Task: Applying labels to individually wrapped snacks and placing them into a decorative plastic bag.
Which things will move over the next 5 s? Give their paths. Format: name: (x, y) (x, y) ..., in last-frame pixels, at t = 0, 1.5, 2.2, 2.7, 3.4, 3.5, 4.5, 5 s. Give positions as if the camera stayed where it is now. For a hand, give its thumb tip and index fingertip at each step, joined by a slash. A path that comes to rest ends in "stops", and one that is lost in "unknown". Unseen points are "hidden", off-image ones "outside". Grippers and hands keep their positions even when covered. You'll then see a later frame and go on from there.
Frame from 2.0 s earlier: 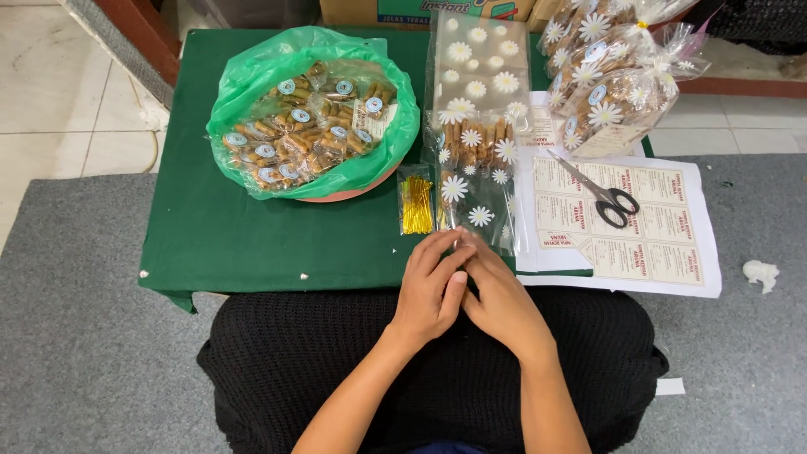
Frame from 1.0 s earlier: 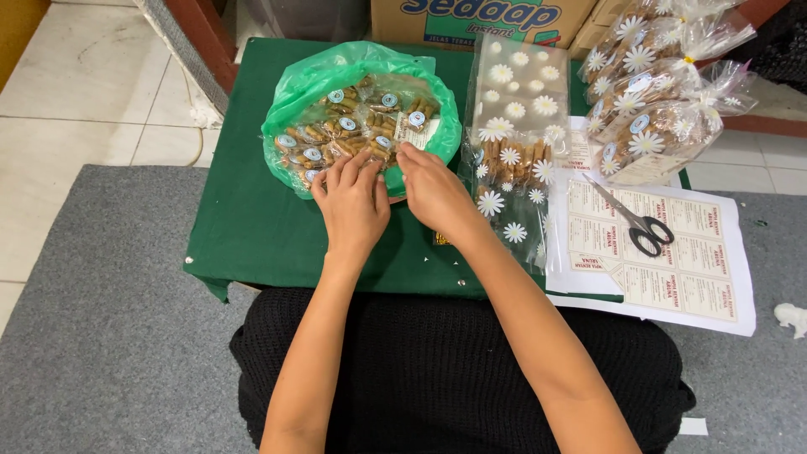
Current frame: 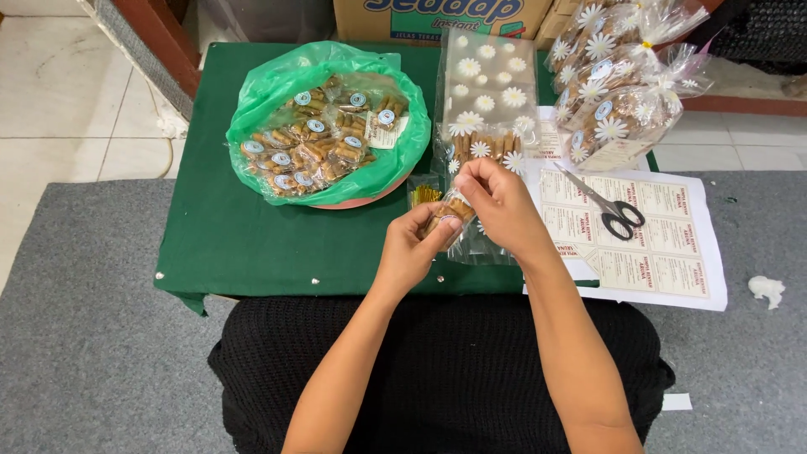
small clear packet of snack sticks: (451, 213) (527, 263) (500, 258) (470, 220) (467, 207) (467, 205) (467, 203) (463, 197)
left hand: (458, 223)/(458, 212) (470, 269)/(465, 263) (474, 265)/(482, 242) (478, 269)/(484, 239) (445, 236)/(454, 208) (443, 228)/(443, 200) (451, 222)/(454, 197) (457, 220)/(456, 195)
right hand: (461, 177)/(457, 186) (552, 277)/(559, 260) (511, 286)/(501, 269) (472, 273)/(477, 240) (471, 241)/(470, 241) (465, 242)/(468, 243) (478, 221)/(485, 201) (465, 228)/(474, 196)

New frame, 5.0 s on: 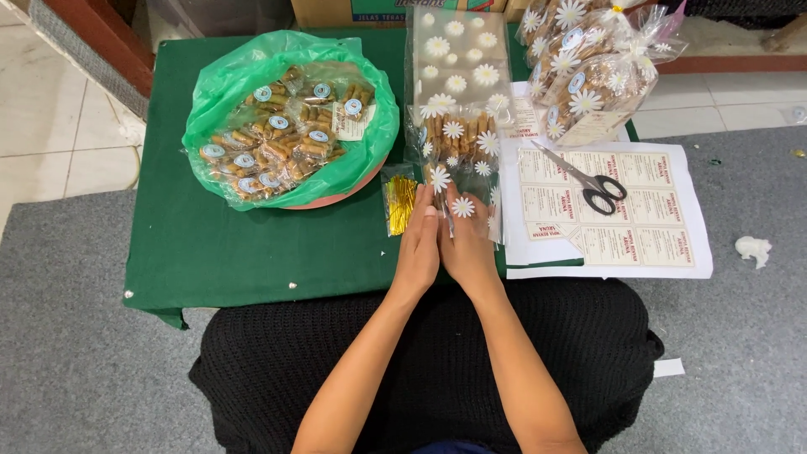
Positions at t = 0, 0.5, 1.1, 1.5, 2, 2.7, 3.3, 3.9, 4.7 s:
small clear packet of snack sticks: hidden hidden hidden hidden (317, 129) (397, 200) (425, 228) (436, 235) (467, 287)
left hand: (430, 211)/(429, 184) (425, 219)/(421, 187) (395, 211)/(383, 170) (298, 171)/(285, 143) (299, 157)/(300, 120) (408, 213)/(402, 189) (424, 223)/(429, 206) (411, 211)/(443, 207) (481, 295)/(490, 274)
right hand: (442, 218)/(449, 183) (445, 231)/(464, 185) (405, 228)/(402, 227) (320, 169)/(317, 159) (329, 145)/(329, 146) (421, 189)/(417, 183) (432, 204)/(433, 198) (457, 201)/(449, 203) (497, 293)/(495, 287)

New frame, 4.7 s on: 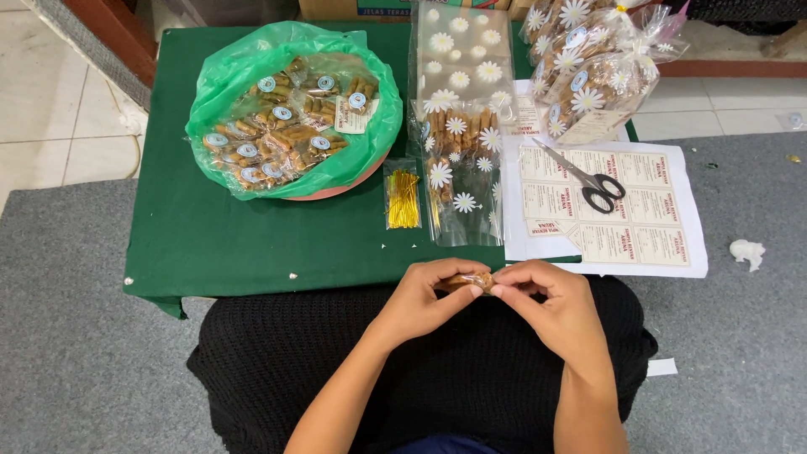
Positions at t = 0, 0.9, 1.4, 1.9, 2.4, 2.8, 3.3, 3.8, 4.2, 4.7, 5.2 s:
small clear packet of snack sticks: (468, 281) (483, 237) (472, 225) (461, 197) (459, 191) (458, 190) (456, 187) stops
left hand: (481, 289)/(491, 269) (456, 261)/(462, 233) (459, 264)/(461, 228) (461, 265)/(462, 227) (460, 264)/(461, 229) (459, 264)/(463, 234) (458, 263)/(461, 234) (458, 264)/(463, 234) (451, 260)/(464, 237) (403, 225)/(404, 193) (285, 162)/(286, 149)
right hand: (497, 288)/(495, 282) (494, 262)/(481, 255) (463, 270)/(468, 238) (446, 264)/(451, 224) (461, 257)/(456, 215) (462, 254)/(455, 213) (460, 247)/(458, 209) (445, 246)/(443, 215) (461, 265)/(454, 223) (445, 252)/(434, 233) (328, 165)/(319, 153)

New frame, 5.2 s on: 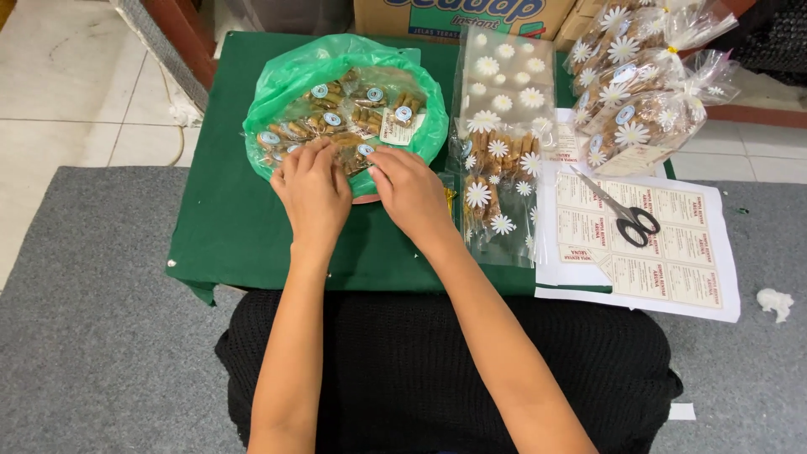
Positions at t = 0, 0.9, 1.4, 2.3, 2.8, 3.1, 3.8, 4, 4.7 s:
small clear packet of snack sticks: (366, 153) (389, 143) (444, 223) (531, 278) (524, 265) (513, 247) (509, 213) (508, 207) (506, 200)
left hand: (334, 163)/(336, 150) (377, 160)/(365, 126) (456, 230)/(457, 208) (489, 260)/(492, 255) (477, 260)/(499, 248) (495, 272)/(504, 243) stops
right hand: (375, 170)/(368, 158) (411, 139)/(397, 128) (463, 214)/(457, 211) (557, 310)/(549, 287) (515, 314)/(529, 284) (484, 307)/(514, 273) (480, 276)/(499, 234) (481, 273)/(499, 229) (482, 269)/(504, 225)

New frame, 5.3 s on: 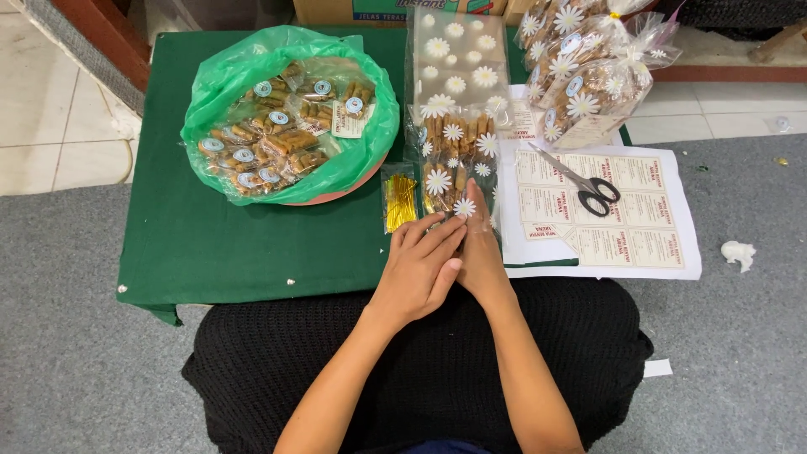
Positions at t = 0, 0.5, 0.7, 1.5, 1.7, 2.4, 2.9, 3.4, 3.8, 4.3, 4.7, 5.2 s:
small clear packet of snack sticks: hidden hidden hidden hidden hidden (310, 142) (352, 156) (390, 184) (422, 228) (463, 253) (475, 286) (476, 286)
left hand: (458, 260)/(465, 230) (461, 261)/(467, 231) (460, 261)/(465, 232) (328, 196)/(328, 176) (258, 185)/(260, 166) (295, 157)/(293, 122) (356, 164)/(355, 146) (393, 194)/(397, 168) (428, 217)/(431, 197) (472, 259)/(477, 241) (486, 296)/(492, 276) (479, 289)/(479, 251)
right hand: (442, 246)/(472, 178) (423, 236)/(450, 167) (449, 249)/(476, 187) (357, 213)/(354, 208) (320, 175)/(309, 168) (327, 132)/(321, 119) (365, 138)/(373, 130) (414, 156)/(417, 160) (436, 195)/(432, 195) (483, 241)/(481, 235) (501, 280)/(497, 269) (506, 295)/(496, 297)

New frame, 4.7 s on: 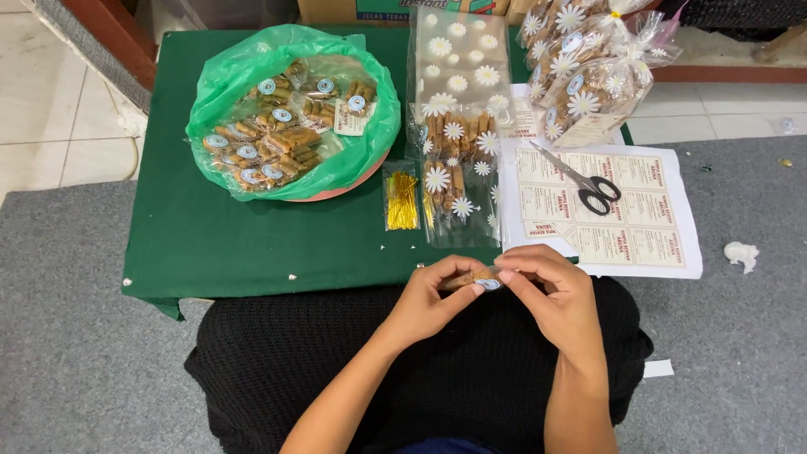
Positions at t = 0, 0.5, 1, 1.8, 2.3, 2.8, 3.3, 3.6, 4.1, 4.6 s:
small clear packet of snack sticks: (474, 279) (475, 278) (477, 272) (486, 249) (483, 247) (485, 239) (476, 197) (475, 189) stops
left hand: (485, 288)/(491, 269) (478, 282)/(479, 245) (489, 285)/(468, 232) (439, 254)/(462, 242) (443, 255)/(469, 240) (460, 252)/(468, 224) (473, 261)/(472, 223) (475, 262)/(474, 223) (484, 267)/(482, 223) (483, 266)/(480, 225)
right hand: (500, 272)/(496, 261) (504, 287)/(494, 288) (506, 278)/(519, 271) (501, 303)/(491, 272) (479, 302)/(485, 269) (475, 298)/(488, 265) (445, 268)/(471, 218) (437, 272)/(468, 214) (434, 271)/(463, 216) (459, 251)/(473, 216)

